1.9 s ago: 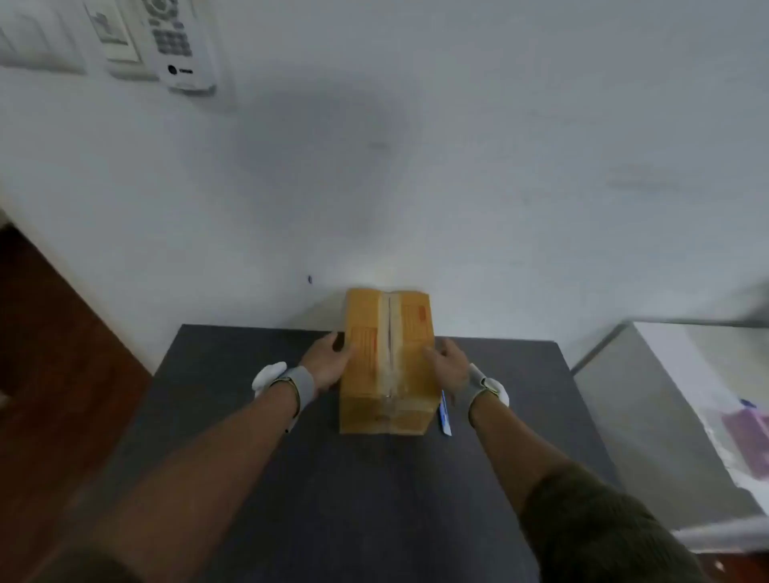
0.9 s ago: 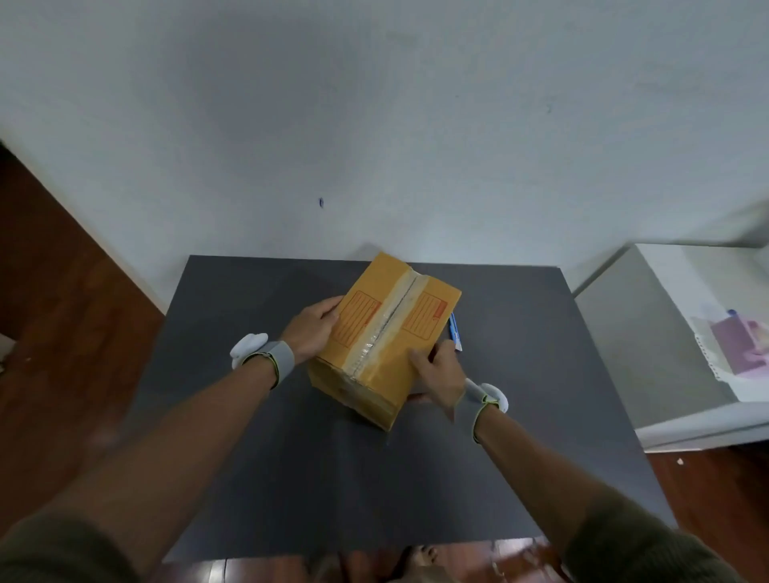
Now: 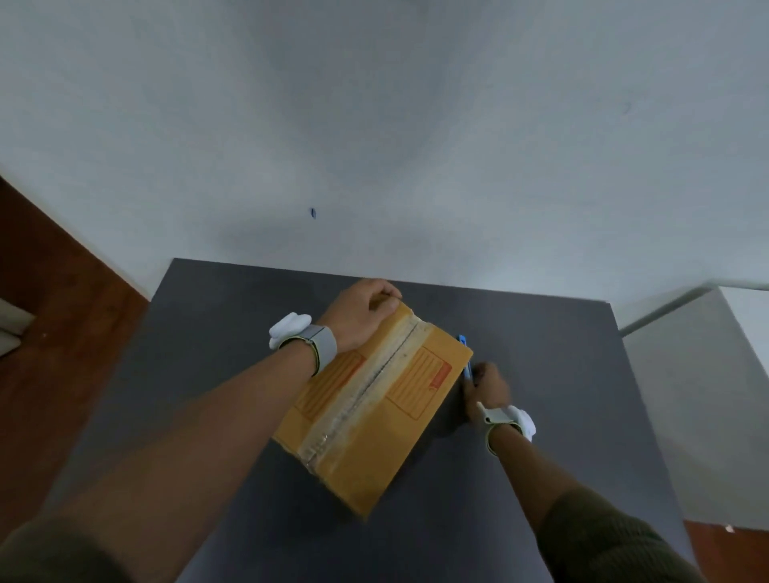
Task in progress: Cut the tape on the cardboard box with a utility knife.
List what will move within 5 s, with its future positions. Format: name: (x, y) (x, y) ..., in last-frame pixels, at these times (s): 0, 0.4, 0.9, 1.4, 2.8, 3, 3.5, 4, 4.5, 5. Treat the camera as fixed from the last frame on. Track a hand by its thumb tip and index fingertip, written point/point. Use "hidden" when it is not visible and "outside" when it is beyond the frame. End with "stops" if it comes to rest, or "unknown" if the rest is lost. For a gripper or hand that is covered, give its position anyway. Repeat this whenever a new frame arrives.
brown cardboard box: (370, 403) (369, 404) (371, 402) (372, 402) (413, 384) (413, 385) (417, 383) (416, 380) (419, 381) (426, 382)
blue utility knife: (466, 359) (484, 321) (442, 315) (440, 318) (408, 317) (406, 318) (397, 309) (426, 383) (457, 444) (482, 491)
left hand: (395, 299)/(401, 297) (394, 297)/(399, 295) (393, 296)/(393, 293) (390, 294)/(393, 293) (382, 289)/(380, 293) stops
right hand: (464, 377)/(470, 376) (493, 341)/(479, 330) (456, 313)/(467, 333) (455, 318)/(470, 338) (416, 326)/(415, 339) (413, 328)/(413, 340) (408, 332)/(414, 334) (453, 383)/(456, 405) (484, 438)/(490, 450) (506, 489)/(512, 505)

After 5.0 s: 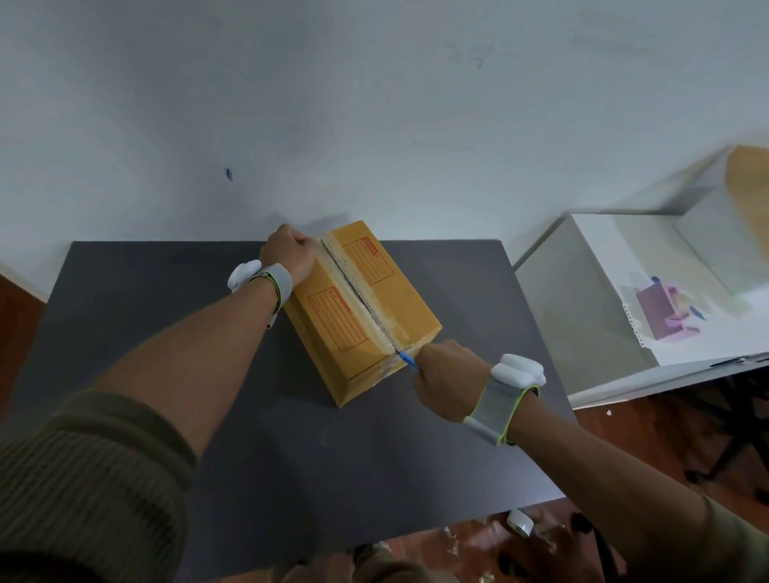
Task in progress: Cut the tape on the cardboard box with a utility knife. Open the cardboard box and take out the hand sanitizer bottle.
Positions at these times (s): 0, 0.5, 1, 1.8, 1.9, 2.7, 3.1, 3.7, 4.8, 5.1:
brown cardboard box: (359, 313) (359, 304) (348, 303) (354, 312) (354, 311) (320, 305) (296, 308) (290, 313) stops
blue utility knife: (408, 359) (435, 300) (445, 269) (440, 262) (439, 262) (428, 308) (400, 328) (367, 327) stops
left hand: (311, 236)/(304, 240) (301, 239)/(291, 252) (284, 291)/(274, 266) (396, 249)/(406, 245) (397, 247)/(407, 243) (330, 221)/(325, 218) (283, 227)/(274, 224) (257, 262)/(236, 234) (249, 248)/(246, 253) (199, 296)/(181, 279)
right hand: (429, 364)/(434, 373) (420, 313)/(443, 312) (426, 282)/(433, 274) (448, 284)/(428, 284) (448, 285)/(428, 285) (428, 343)/(417, 338) (407, 354)/(409, 350) (289, 300)/(335, 274) (340, 306)/(346, 304) (340, 305)/(345, 306)

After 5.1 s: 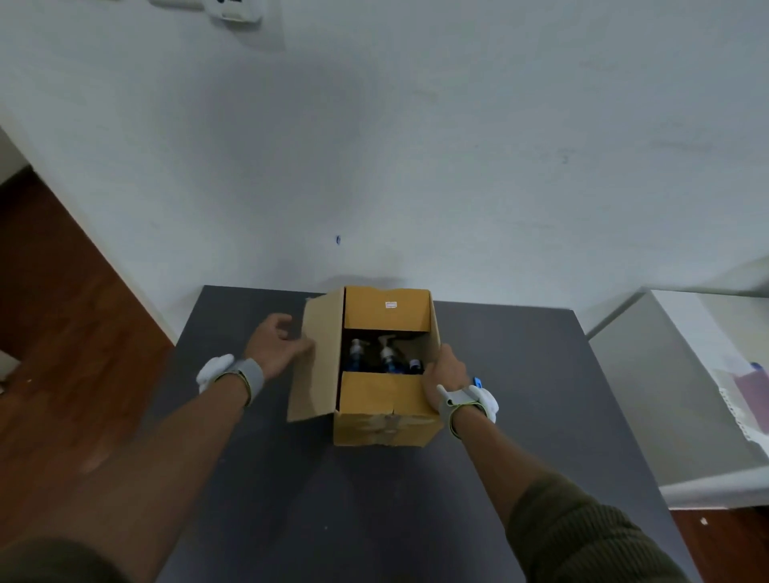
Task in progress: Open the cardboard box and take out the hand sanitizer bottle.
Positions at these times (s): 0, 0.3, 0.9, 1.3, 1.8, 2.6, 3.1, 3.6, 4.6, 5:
brown cardboard box: (382, 367) (387, 367) (389, 370) (391, 367) (387, 353) (393, 360) (395, 369) (395, 367) (396, 378) (393, 377)
large blue sanitizer pump bottle: (356, 357) (356, 357) (356, 357) (356, 357) (356, 357) (356, 357) (356, 357) (347, 380) (457, 263) (469, 302)
left hand: (313, 340)/(299, 325) (346, 333)/(348, 339) (338, 332)/(336, 341) (352, 348)/(347, 299) (354, 267)/(331, 256) (349, 339)/(343, 315) (340, 323)/(342, 313) stops
right hand: (430, 360)/(434, 362) (431, 363)/(440, 348) (392, 356)/(415, 387) (412, 434)/(411, 427) (404, 424)/(402, 422) (401, 426)/(401, 424) (362, 348)/(369, 363) (347, 330)/(365, 339) (472, 223)/(486, 233) (475, 274)/(490, 280)

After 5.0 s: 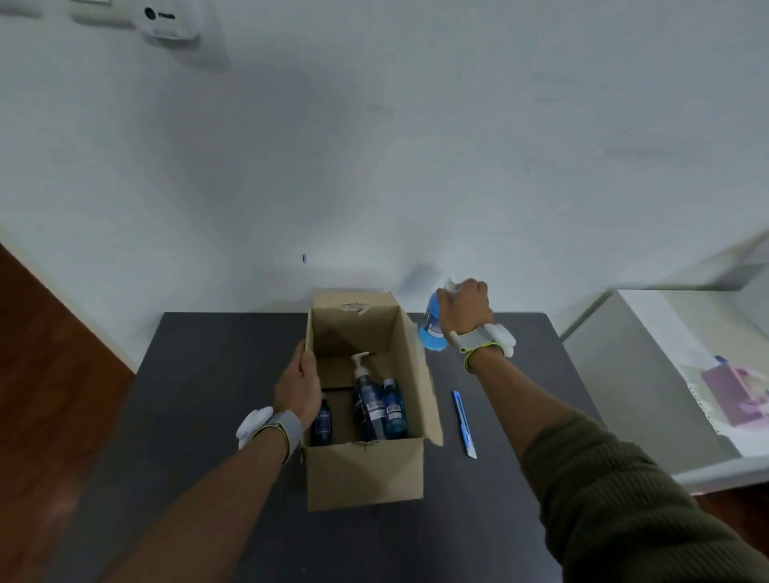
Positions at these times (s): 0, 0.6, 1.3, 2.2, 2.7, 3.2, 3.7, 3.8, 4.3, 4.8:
large blue sanitizer pump bottle: (437, 321) (421, 339) (426, 330) stops
large blue sanitizer pump bottle: (370, 403) (370, 403) (370, 403) (370, 416) (361, 399) (425, 346) (435, 370) (432, 370) (430, 366) (433, 357)
right hand: (444, 289)/(460, 293) (430, 319)/(443, 326) (387, 310)/(391, 314) (342, 366)/(357, 366) (358, 375)/(366, 383) (437, 287)/(457, 309) (440, 334)/(452, 351) (437, 342)/(447, 359) (432, 347)/(444, 361) (414, 335)/(428, 328)

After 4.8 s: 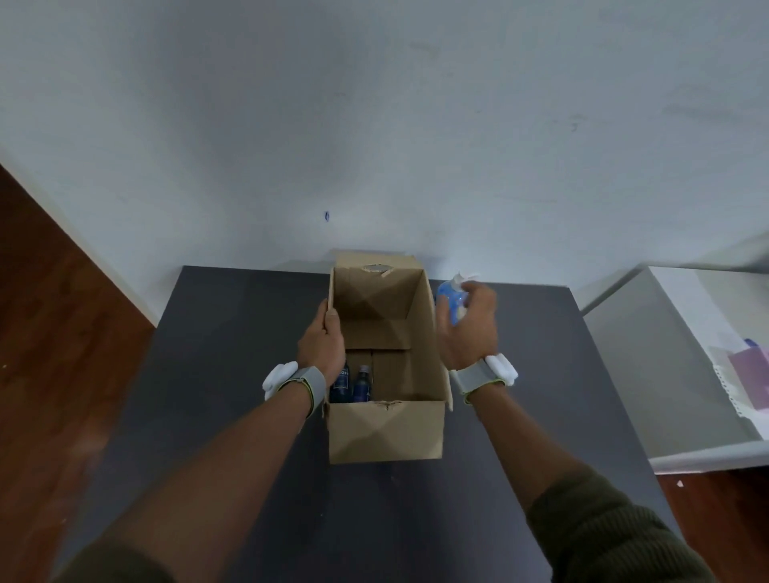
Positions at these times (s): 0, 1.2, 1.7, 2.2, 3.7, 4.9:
small blue sanitizer bottle: (363, 386) (388, 341) (462, 365) (453, 372) stops
small blue sanitizer bottle: (341, 386) (341, 386) (341, 386) (341, 386) (353, 384) (459, 399)
right hand: (441, 298)/(456, 292) (391, 317)/(405, 322) (470, 346)/(478, 350) (456, 371)/(464, 365) (369, 342)/(386, 332) (463, 394)/(470, 395)

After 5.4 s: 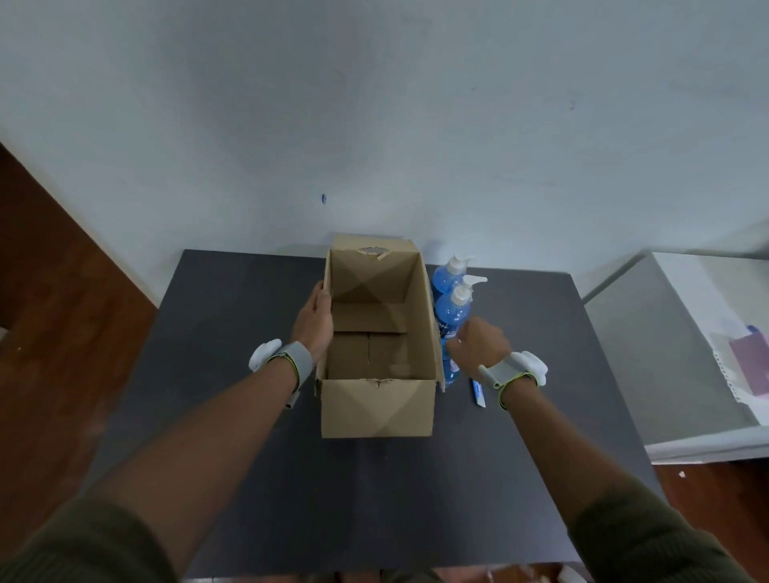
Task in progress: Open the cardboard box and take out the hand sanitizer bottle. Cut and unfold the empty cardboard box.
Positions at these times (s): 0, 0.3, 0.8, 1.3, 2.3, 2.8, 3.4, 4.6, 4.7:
brown cardboard box: (379, 338) (373, 343) (360, 336) (353, 306) (357, 325) (359, 327) (355, 331) stops
blue utility knife: (478, 392) (478, 392) (478, 392) (478, 392) (469, 363) (505, 333) (396, 345) (390, 352) (389, 351)
left hand: (324, 289)/(321, 277) (309, 319)/(293, 317) (252, 292)/(282, 294) (316, 295)/(278, 250) (320, 313)/(314, 277) (343, 325)/(317, 279) (322, 313)/(315, 280) stops
right hand: (455, 345)/(461, 350) (423, 347)/(437, 338) (452, 289)/(412, 299) (405, 299)/(402, 280) (463, 391)/(472, 369) (485, 357)/(494, 346) (413, 341)/(419, 344) (395, 341)/(416, 342) (395, 341)/(416, 343)

